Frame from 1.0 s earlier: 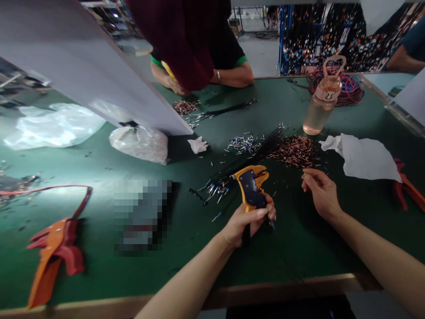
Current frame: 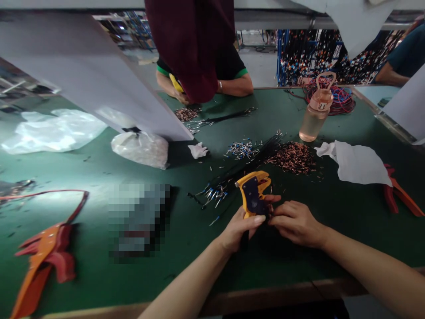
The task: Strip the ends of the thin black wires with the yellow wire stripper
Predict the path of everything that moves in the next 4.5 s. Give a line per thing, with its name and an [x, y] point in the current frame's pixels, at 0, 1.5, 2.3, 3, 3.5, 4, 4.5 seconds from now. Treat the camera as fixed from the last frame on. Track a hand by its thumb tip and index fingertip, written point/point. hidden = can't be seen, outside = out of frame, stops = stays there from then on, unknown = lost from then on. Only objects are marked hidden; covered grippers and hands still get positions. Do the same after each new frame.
yellow and navy wire stripper: [252, 195] [262, 203] [265, 205] [261, 203] [266, 204] stops
thin black wire: [292, 227] [307, 236] [304, 239] [303, 234] [308, 233] [304, 237] [319, 225]
left hand: [263, 219]/[272, 200] [274, 230]/[283, 209] [281, 223]/[276, 227] [281, 233]/[279, 230] [283, 225]/[275, 226] stops
right hand: [276, 223]/[266, 224] [285, 217]/[277, 218] [282, 217]/[276, 218] [282, 215]/[278, 215] [283, 210]/[280, 214] [283, 218]/[278, 221] [286, 198]/[285, 207]

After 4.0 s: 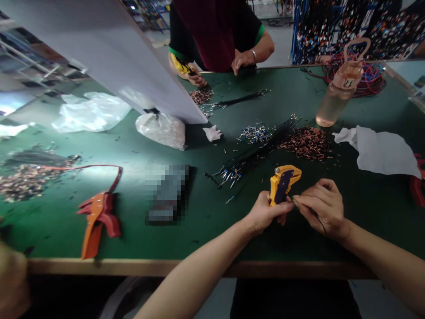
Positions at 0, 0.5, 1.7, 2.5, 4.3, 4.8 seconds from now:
yellow and navy wire stripper: [282, 186] [282, 185] [280, 188] [278, 187] [240, 165] [270, 182]
thin black wire: [319, 221] [335, 211] [329, 213] [318, 218] hidden hidden
left hand: [300, 205]/[288, 210] [298, 206]/[288, 209] [295, 220]/[298, 201] [298, 209]/[288, 209] [260, 179]/[267, 168] [281, 207]/[297, 192]
right hand: [298, 201]/[293, 203] [300, 183]/[299, 191] [304, 188]/[301, 194] [297, 196]/[297, 201] [282, 199]/[286, 197] unknown

